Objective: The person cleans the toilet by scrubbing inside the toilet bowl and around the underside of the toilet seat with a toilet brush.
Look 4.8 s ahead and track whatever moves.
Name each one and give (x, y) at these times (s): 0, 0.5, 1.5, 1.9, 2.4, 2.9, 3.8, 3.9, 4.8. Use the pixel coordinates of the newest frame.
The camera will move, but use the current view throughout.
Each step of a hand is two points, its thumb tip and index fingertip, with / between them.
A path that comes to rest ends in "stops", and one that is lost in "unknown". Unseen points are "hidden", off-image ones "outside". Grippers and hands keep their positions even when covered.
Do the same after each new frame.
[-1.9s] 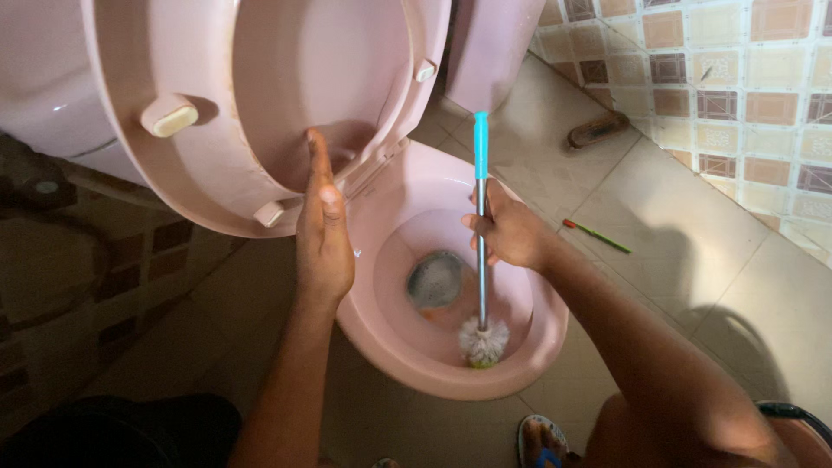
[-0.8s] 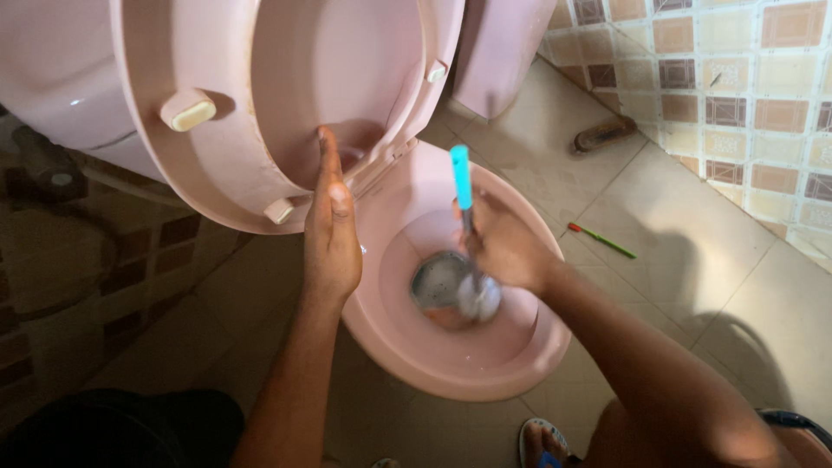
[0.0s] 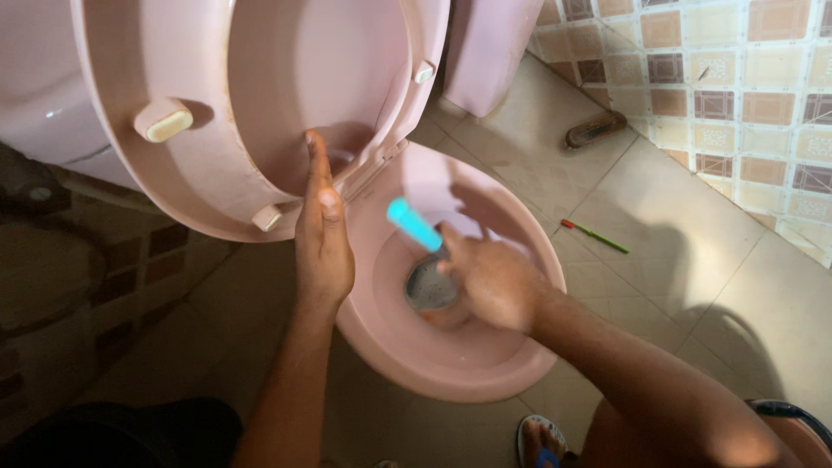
toilet brush with turquoise handle: (437, 247) (420, 287) (460, 265) (498, 236) (552, 215) (549, 200) (481, 317) (487, 317) (410, 333)
right hand: (434, 307)/(451, 254) (444, 307)/(423, 286) (448, 274)/(445, 262) (490, 235)/(489, 217) (536, 200)/(547, 183) (532, 202)/(549, 179) (494, 341)/(472, 312) (501, 349)/(476, 325) (399, 348)/(389, 333)

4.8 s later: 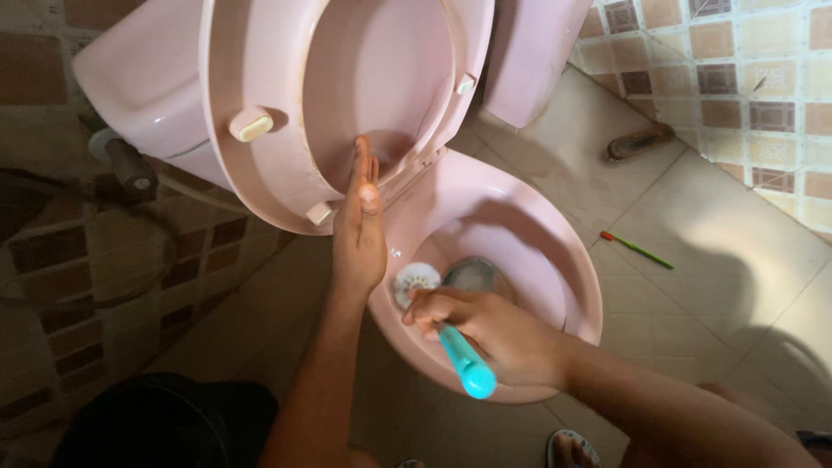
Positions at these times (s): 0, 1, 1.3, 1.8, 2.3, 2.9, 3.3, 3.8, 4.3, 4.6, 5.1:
toilet brush with turquoise handle: (445, 330) (444, 219) (472, 188) (544, 150) (523, 183) (472, 223) (476, 251) (482, 195) (537, 160) (520, 172) (556, 149)
left hand: (367, 188)/(358, 142) (363, 195)/(374, 148) (368, 196)/(377, 150) (367, 197)/(374, 151) (363, 197)/(379, 154) (347, 199)/(384, 155) stops
right hand: (435, 344)/(425, 329) (421, 236)/(418, 231) (445, 198)/(445, 199) (529, 146)/(539, 143) (530, 172)/(539, 172) (484, 200)/(486, 193) (485, 211)/(482, 203) (484, 194)/(491, 187) (552, 152)/(561, 149) (540, 159)/(550, 158) (561, 141)/(573, 139)

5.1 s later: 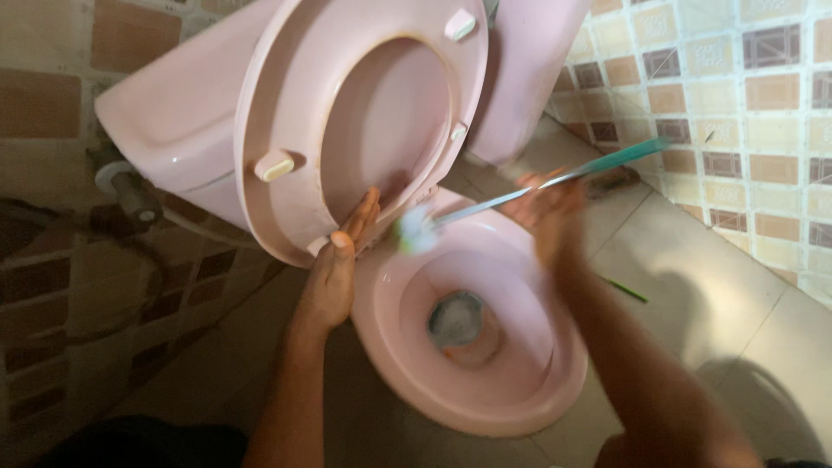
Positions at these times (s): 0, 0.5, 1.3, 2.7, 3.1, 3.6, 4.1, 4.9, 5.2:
toilet brush with turquoise handle: (530, 190) (569, 181) (586, 190) (479, 240) (480, 236) (464, 266) (491, 237) (474, 262) (469, 228)
left hand: (334, 236)/(367, 192) (338, 237)/(370, 195) (337, 232)/(361, 193) (349, 233)/(375, 198) (351, 232)/(375, 199) (354, 233)/(376, 199) (352, 235)/(378, 200) (355, 236)/(375, 198) (360, 233)/(381, 199)
right hand: (535, 183)/(545, 181) (569, 172)/(585, 168) (575, 192)/(593, 178) (469, 256)/(469, 249) (467, 251)/(468, 241) (460, 264)/(463, 253) (482, 235)/(484, 224) (474, 249)/(479, 235) (454, 234)/(456, 218)

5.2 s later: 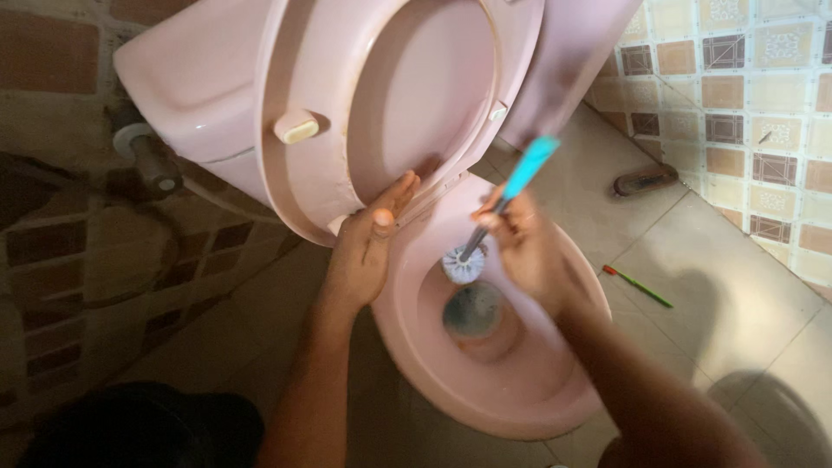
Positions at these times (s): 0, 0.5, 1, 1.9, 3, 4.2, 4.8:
toilet brush with turquoise handle: (495, 213) (464, 252) (467, 287) (536, 225) (509, 256) (491, 284) (490, 273)
right hand: (479, 219)/(482, 202) (450, 255)/(451, 240) (454, 271)/(456, 258) (518, 221)/(526, 214) (491, 248)/(499, 241) (479, 279)/(482, 250) (485, 278)/(490, 237)

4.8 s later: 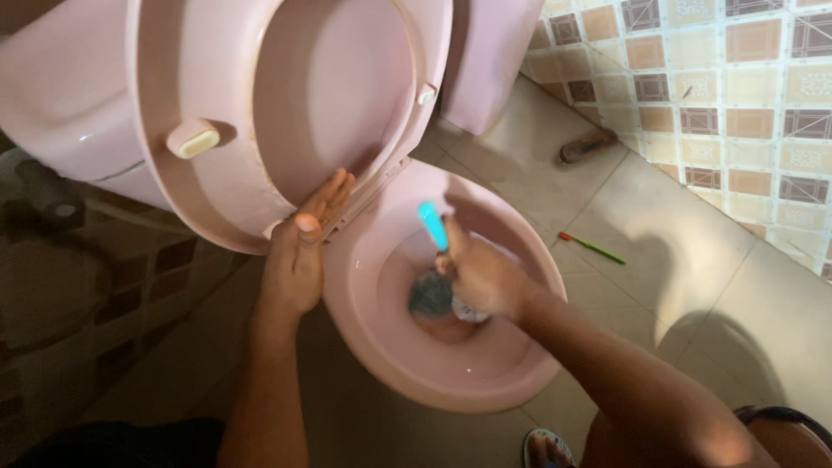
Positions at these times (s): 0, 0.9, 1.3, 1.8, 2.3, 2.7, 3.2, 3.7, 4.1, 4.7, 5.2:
toilet brush with turquoise handle: (450, 260) (440, 271) (459, 260) (493, 257) (508, 207) (487, 216) (481, 226) (487, 204) (481, 254) (481, 264) (511, 211)
left hand: (305, 220)/(336, 177) (309, 219)/(338, 178) (309, 221)/(338, 176) (313, 223)/(335, 175) (316, 222)/(339, 175) (322, 219)/(341, 176) (319, 216)/(336, 172) stops
right hand: (445, 266)/(445, 224) (411, 264)/(420, 269) (429, 246)/(443, 262) (466, 213)/(469, 227) (492, 198)/(492, 171) (457, 208)/(474, 147) (479, 220)/(470, 151) (476, 208)/(477, 189) (471, 241)/(472, 220) (476, 239)/(478, 235) (493, 208)/(502, 192)

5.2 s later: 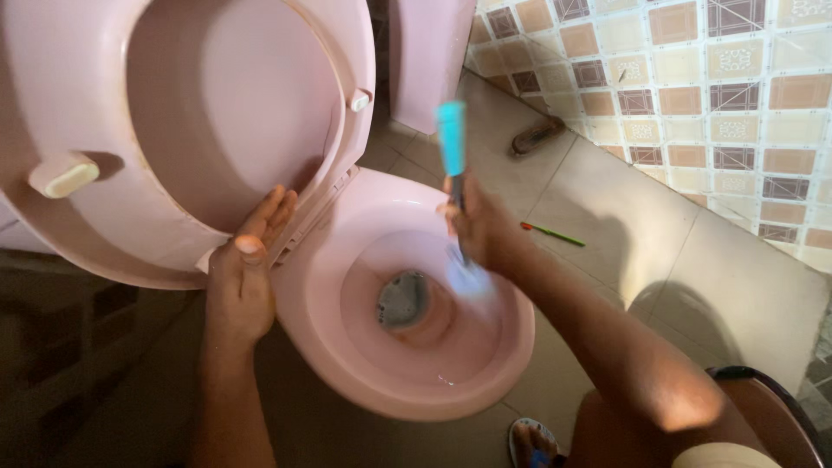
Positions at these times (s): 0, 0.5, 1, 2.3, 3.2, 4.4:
toilet brush with turquoise handle: (459, 208) (468, 218) (435, 265) (409, 260) (373, 326) (461, 300)
right hand: (440, 207)/(447, 190) (452, 230)/(453, 206) (434, 249)/(434, 239) (406, 270)/(405, 250) (368, 336)/(354, 329) (476, 296)/(473, 290)

